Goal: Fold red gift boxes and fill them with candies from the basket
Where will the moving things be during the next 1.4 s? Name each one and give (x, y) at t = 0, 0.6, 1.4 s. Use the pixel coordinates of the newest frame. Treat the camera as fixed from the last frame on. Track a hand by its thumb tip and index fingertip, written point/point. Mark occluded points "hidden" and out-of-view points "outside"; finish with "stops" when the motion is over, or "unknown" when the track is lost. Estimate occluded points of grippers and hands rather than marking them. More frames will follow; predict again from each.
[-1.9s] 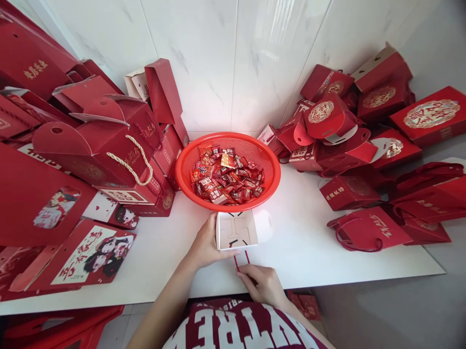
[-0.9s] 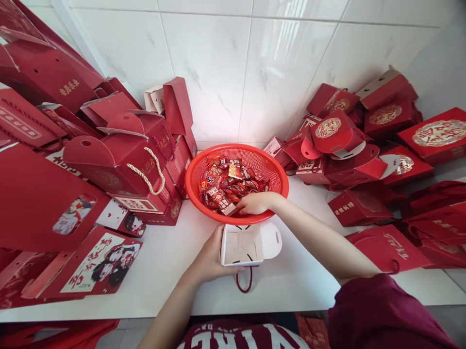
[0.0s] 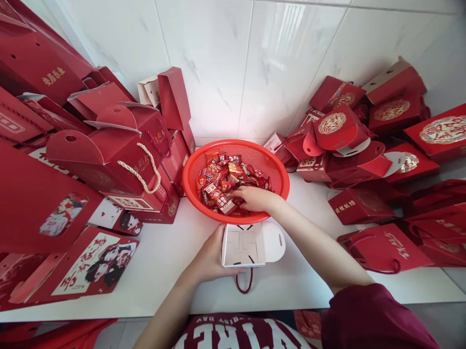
dark red candy packet with gold emblem: (239, 199) (247, 205) (238, 250)
left hand: (245, 274)/(237, 227) (247, 274)/(238, 226) (248, 283)/(240, 228)
right hand: (243, 204)/(227, 197) (249, 198)/(246, 194) (247, 253)/(250, 258)

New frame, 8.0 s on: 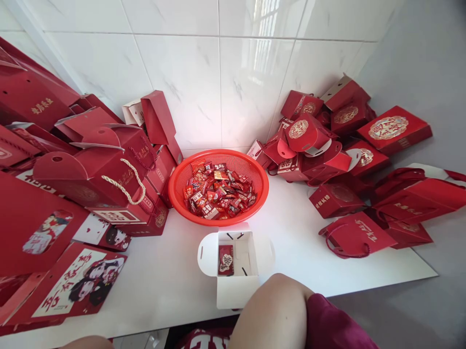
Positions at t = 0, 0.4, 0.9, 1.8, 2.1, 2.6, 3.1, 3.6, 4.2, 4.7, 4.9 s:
small red gift box with white interior and cord handle: (237, 262) (237, 262) (237, 262) (238, 261) (241, 252) stops
red candy packet with gold floral pattern: hidden hidden hidden hidden hidden hidden hidden hidden (194, 191) (212, 200) (220, 203)

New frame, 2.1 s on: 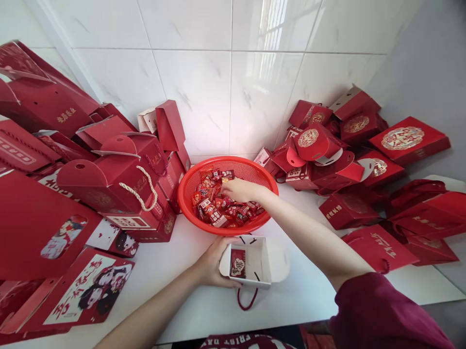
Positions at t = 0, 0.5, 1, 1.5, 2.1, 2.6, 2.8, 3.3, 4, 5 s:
red candy packet with gold floral pattern: hidden hidden hidden hidden (204, 197) (226, 208) (234, 211) (248, 253) (244, 268) (247, 263)
left hand: (241, 293)/(240, 243) (233, 287)/(234, 243) stops
right hand: (227, 195)/(222, 200) (219, 213)/(214, 211) (204, 213)/(197, 199) (209, 192)/(202, 187) (203, 191)/(202, 192) (231, 209)/(230, 207) (240, 213)/(238, 211) (254, 239)/(256, 245) (250, 258)/(248, 265) (232, 220)/(221, 223)

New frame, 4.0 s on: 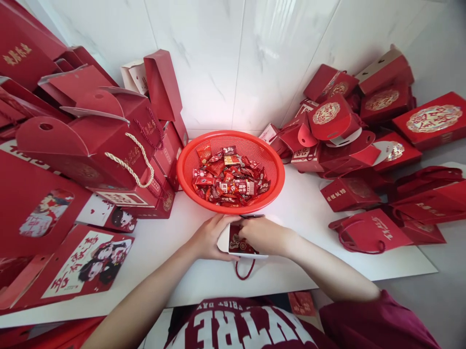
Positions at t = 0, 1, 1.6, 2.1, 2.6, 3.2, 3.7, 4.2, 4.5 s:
red candy packet with gold floral pattern: (244, 244) (244, 235) stops
slim orange-red wrapped candy: hidden hidden hidden hidden (232, 198) (239, 166) (241, 169) (240, 176) (241, 175)
right hand: (250, 236)/(247, 241) (232, 199)/(220, 201) (229, 188)/(213, 183) (236, 207)/(225, 200) (232, 201)/(228, 204) (243, 161)/(240, 159) (236, 175)/(237, 152) (242, 180)/(237, 153) (241, 182)/(232, 167)

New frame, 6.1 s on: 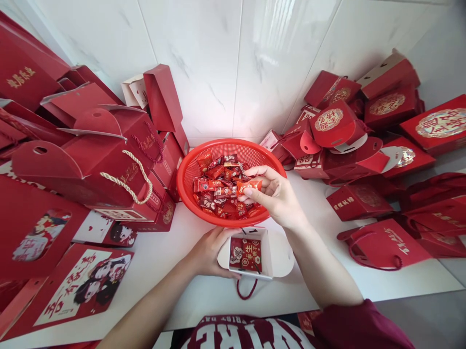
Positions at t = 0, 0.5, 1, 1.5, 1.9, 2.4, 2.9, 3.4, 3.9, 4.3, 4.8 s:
small red gift box with white interior and cord handle: (250, 253) (250, 257) (250, 257) (250, 257) (249, 256) (249, 256) (245, 259) (248, 277) (250, 276) (250, 282) (247, 284)
slim orange-red wrapped candy: (249, 186) (250, 256) hidden hidden hidden hidden hidden hidden hidden hidden hidden
left hand: (238, 281)/(240, 231) (240, 281)/(242, 233) (240, 281)/(243, 232) (240, 281)/(242, 232) (241, 280)/(243, 231) (241, 281)/(242, 231) (225, 289)/(221, 228) (210, 253)/(224, 244) (219, 271)/(217, 247) (217, 289)/(238, 269) (235, 313)/(239, 279)
right hand: (245, 190)/(246, 177) (256, 242)/(254, 248) (255, 256)/(253, 257) (256, 238)/(255, 244) (260, 254)/(261, 259) (254, 252)/(254, 256) (296, 239)/(287, 228) (260, 290)/(257, 244) (284, 303)/(266, 249) (269, 274)/(259, 249) (271, 299)/(253, 262)

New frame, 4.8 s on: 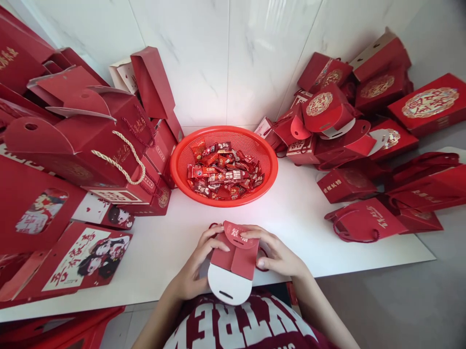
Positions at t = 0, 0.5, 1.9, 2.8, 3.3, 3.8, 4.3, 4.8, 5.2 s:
small red gift box with white interior and cord handle: (234, 256) (226, 235) (158, 240) (128, 232) (127, 229) (126, 228) (131, 228) stops
red gift box with gold lettering and red rope handles: (367, 220) (367, 220) (367, 220) (367, 220) (367, 220) (367, 220) (367, 220) (342, 215) (252, 246)
left hand: (223, 279)/(228, 252) (213, 226)/(204, 216) (175, 242)/(171, 217) (148, 238)/(151, 219) (150, 233)/(150, 212) (156, 232)/(150, 207) (213, 233)/(228, 225) (227, 229)/(238, 225) (228, 233)/(246, 217)
right hand: (255, 266)/(241, 237) (233, 255)/(234, 226) (224, 264)/(213, 264) (222, 260)/(213, 261) (222, 259)/(213, 261) (225, 261)/(215, 261) (350, 218)/(371, 209) (355, 216)/(355, 207) (284, 210)/(280, 205)

